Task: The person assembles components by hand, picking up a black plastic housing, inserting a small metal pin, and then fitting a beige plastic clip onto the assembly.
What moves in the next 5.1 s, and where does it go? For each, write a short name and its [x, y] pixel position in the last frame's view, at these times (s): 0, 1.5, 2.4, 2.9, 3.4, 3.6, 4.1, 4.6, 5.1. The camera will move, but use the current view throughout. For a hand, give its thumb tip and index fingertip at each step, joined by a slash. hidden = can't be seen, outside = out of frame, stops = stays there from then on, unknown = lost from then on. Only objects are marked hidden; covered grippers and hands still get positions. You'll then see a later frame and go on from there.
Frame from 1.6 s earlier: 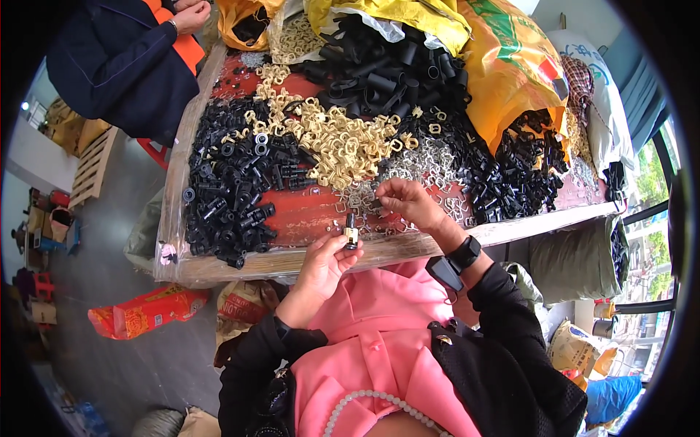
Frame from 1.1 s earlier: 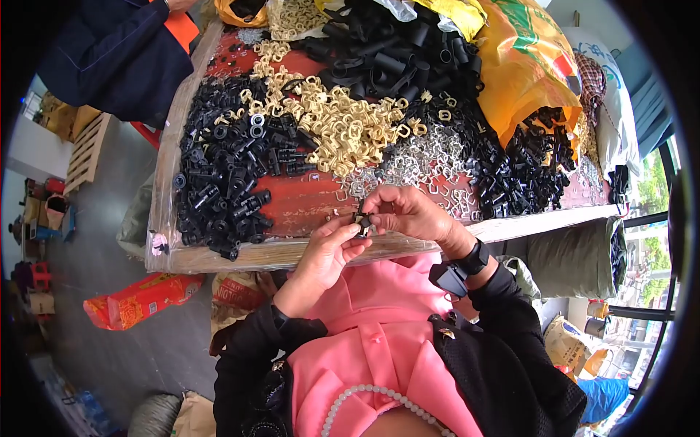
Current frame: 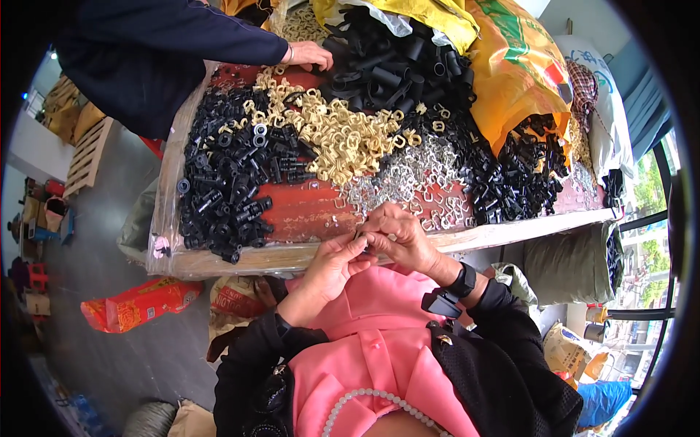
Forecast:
black plastic housing with beige clip: [363, 239] [352, 225] [352, 234] [355, 242] hidden hidden hidden hidden hidden
black tube handle with strap: hidden [396, 208] [379, 235] [379, 245] [385, 252] [398, 243] [484, 241] hidden hidden
left hand: [357, 238]/[367, 236] [338, 229]/[345, 217] [357, 239]/[360, 227] [360, 243]/[366, 233] [364, 240]/[365, 220] [363, 234]/[368, 223] [324, 197]/[320, 181] [300, 185]/[296, 167] [310, 201]/[312, 201]
right hand: [369, 237]/[368, 232] [405, 204]/[397, 194] [375, 251]/[364, 217] [370, 261]/[362, 226] [387, 282]/[349, 238] [392, 273]/[373, 234] [477, 250]/[478, 239] [509, 267]/[510, 265] [385, 229]/[382, 225]

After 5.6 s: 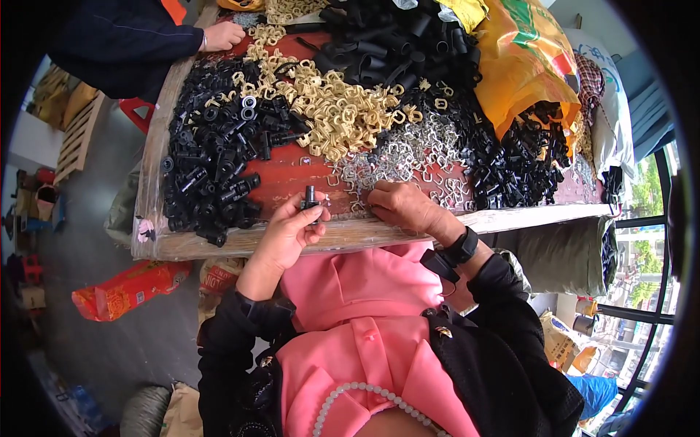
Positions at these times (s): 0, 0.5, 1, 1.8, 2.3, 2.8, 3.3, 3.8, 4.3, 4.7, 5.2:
black plastic housing: [310, 204] [322, 200] [341, 207] [359, 217] [354, 211] [355, 206] [360, 210] [361, 212] [365, 220] [366, 224] [365, 216]
left hand: [316, 208]/[322, 199] [309, 198]/[327, 190] [327, 213]/[337, 208] [351, 225]/[362, 216] [343, 217]/[353, 208] [342, 214]/[354, 205] [348, 217]/[361, 207] [351, 219]/[364, 210] [355, 227]/[369, 217] [355, 227]/[369, 219] [352, 220]/[363, 220]
right hand: [377, 209]/[375, 203] [377, 209]/[375, 204] [377, 204]/[378, 198] [363, 236]/[365, 228] [372, 226]/[370, 218] [375, 228]/[373, 214] [368, 244]/[362, 221] [369, 244]/[368, 220] [374, 255]/[371, 231] [377, 260]/[371, 236] [407, 215]/[405, 183]

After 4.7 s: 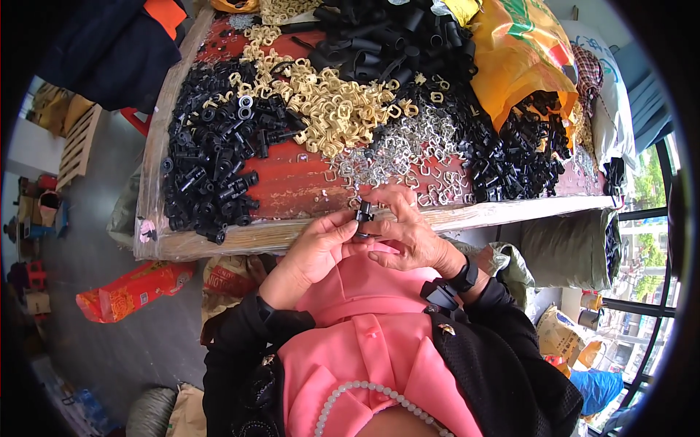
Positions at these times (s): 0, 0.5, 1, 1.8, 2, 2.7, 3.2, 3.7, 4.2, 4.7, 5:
black plastic housing: [363, 219] [362, 211] [369, 221] [364, 207] [362, 206] [363, 197] [356, 197] [354, 194] [361, 199] [367, 207] [366, 214]
small metal clip: hidden hidden hidden [378, 194] [371, 203] [374, 202] [367, 206] [368, 205] [370, 202] hidden hidden
left hand: [352, 222]/[367, 214] [349, 215]/[361, 215] [354, 227]/[369, 222] [349, 214]/[363, 207] [348, 213]/[363, 205] [348, 205]/[362, 199] [343, 204]/[356, 198] [340, 204]/[349, 200] [346, 208]/[356, 201] [353, 216]/[364, 209] [358, 222]/[366, 214]
right hand: [376, 255]/[368, 230] [404, 208]/[402, 176] [441, 153]/[444, 149] [392, 186]/[386, 183] [380, 203]/[372, 200] [376, 186]/[373, 185] [376, 201]/[373, 201] [375, 202]/[372, 201] [380, 201]/[378, 202] [378, 218]/[381, 215] [376, 223]/[382, 222]

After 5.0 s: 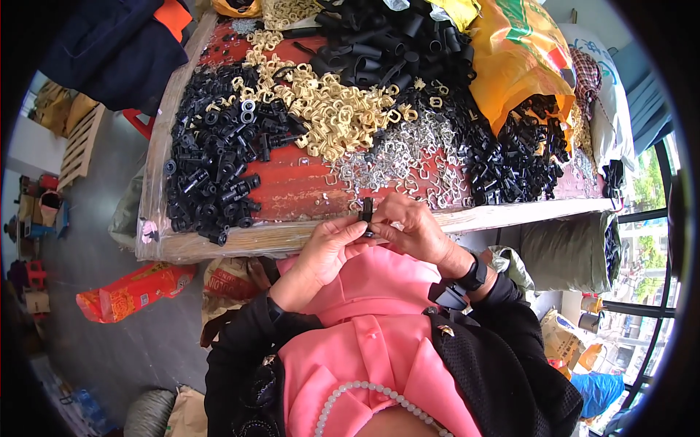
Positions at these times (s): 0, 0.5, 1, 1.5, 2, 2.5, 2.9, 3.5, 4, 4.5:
black plastic housing: [366, 216] [333, 199] [332, 201] [359, 211] [355, 205] [353, 209] [355, 212] [357, 214] [367, 221] [353, 206]
beige plastic clip: hidden hidden [352, 186] [358, 214] [355, 211] [354, 215] [358, 219] [357, 220] [354, 216] [351, 213]
small black plastic button: hidden hidden hidden hidden hidden [435, 169] [384, 202] [360, 217] hidden hidden
left hand: [358, 224]/[366, 217] [328, 211]/[334, 203] [328, 211]/[330, 207] [348, 221]/[356, 214] [345, 211]/[353, 207] [345, 215]/[353, 211] [350, 221]/[357, 217] [353, 223]/[358, 214] [353, 223]/[365, 221] [342, 209]/[352, 205]
right hand: [376, 226]/[382, 224] [350, 178]/[348, 171] [355, 180]/[355, 184] [364, 214]/[367, 213] [462, 161]/[470, 156] [444, 164]/[430, 160] [392, 196]/[377, 194] [363, 222]/[360, 205] [365, 234]/[364, 215] [414, 65]/[421, 62]

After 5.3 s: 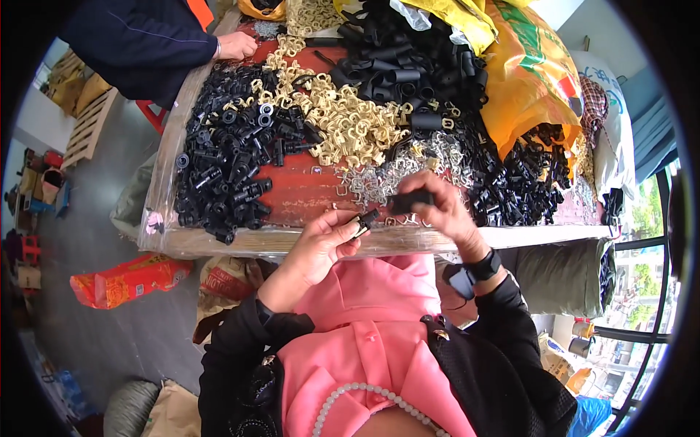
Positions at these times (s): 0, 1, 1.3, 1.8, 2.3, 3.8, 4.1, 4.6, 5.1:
black tube handle with strap: [410, 201] [387, 227] [383, 231] [375, 250] [381, 246] hidden hidden hidden hidden
black plastic housing: hidden hidden hidden hidden hidden [288, 190] [320, 203] [322, 212] [362, 220]
left hand: [351, 224]/[359, 216] [355, 228]/[361, 223] [357, 224]/[364, 223] [358, 231]/[363, 223] [370, 258]/[373, 227] [278, 180]/[286, 176] [308, 200]/[316, 189] [340, 220]/[339, 212] [376, 222]/[375, 217]
right hand: [420, 206]/[409, 186] [380, 239]/[379, 220] [375, 241]/[379, 214] [374, 286]/[352, 218] [380, 262]/[365, 239] [409, 196]/[410, 194] [408, 197]/[409, 194] [408, 198]/[409, 195] [387, 221]/[385, 223]

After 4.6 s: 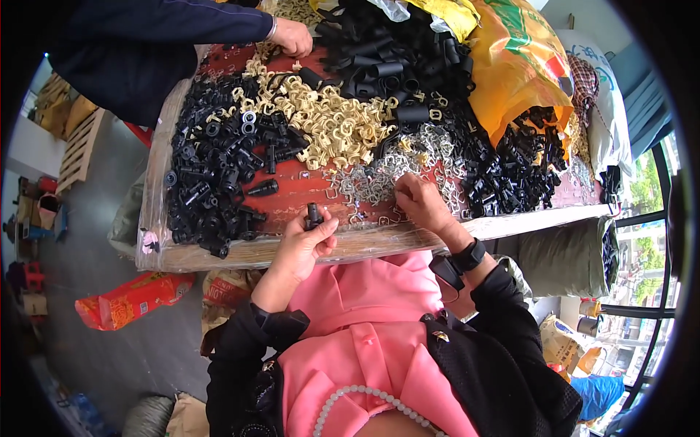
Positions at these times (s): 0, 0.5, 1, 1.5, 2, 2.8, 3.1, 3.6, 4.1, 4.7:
black plastic housing: [313, 216] [354, 222] [347, 217] [346, 218] [342, 213] [344, 221] [342, 220] [351, 221] [367, 234] [368, 227]
left hand: [331, 223]/[330, 215] [368, 222]/[367, 217] [365, 219]/[362, 217] [364, 218]/[361, 219] [358, 214]/[358, 216] [359, 222]/[360, 223] [359, 222]/[359, 225] [349, 215]/[360, 212] [355, 229]/[369, 223] [362, 236]/[374, 226]
right hand: [400, 194]/[401, 191] [380, 220]/[377, 223] [373, 215]/[371, 217] [372, 218]/[374, 222] [372, 215]/[374, 216] [377, 231]/[376, 223] [372, 231]/[375, 222] [374, 226]/[377, 220] [378, 242]/[378, 236] [374, 244]/[372, 236]

